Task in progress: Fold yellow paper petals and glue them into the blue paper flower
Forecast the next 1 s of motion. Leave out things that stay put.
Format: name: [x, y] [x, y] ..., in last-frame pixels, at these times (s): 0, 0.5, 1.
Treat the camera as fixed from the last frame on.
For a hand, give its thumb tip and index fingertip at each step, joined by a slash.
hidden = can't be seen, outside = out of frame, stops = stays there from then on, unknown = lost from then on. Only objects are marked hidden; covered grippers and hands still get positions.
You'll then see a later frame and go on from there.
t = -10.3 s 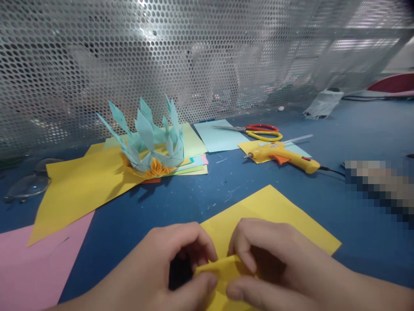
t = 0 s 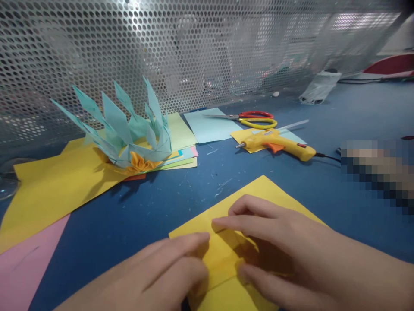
small folded yellow paper: [223, 263] [220, 274] [214, 275]
right hand: [245, 262]/[208, 232] [241, 285]/[211, 257] [259, 275]/[214, 274]

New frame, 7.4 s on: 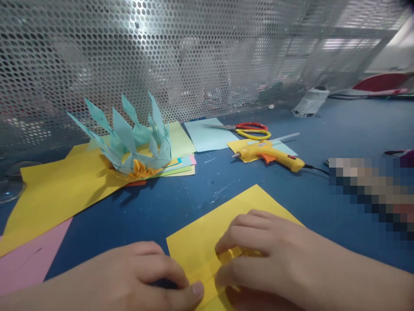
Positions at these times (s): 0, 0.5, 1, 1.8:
small folded yellow paper: [213, 276] [199, 265] [216, 228] [213, 248]
right hand: [227, 277]/[222, 288] [226, 256]/[205, 258] [218, 220]/[210, 227] [222, 241]/[223, 218]

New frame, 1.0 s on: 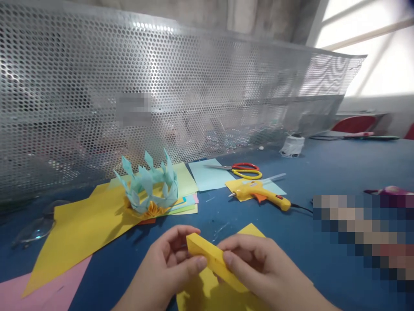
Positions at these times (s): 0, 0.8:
small folded yellow paper: [215, 261] [212, 274]
left hand: [210, 256]/[198, 238] [214, 261]/[212, 249]
right hand: [216, 253]/[212, 262] [217, 266]/[220, 251]

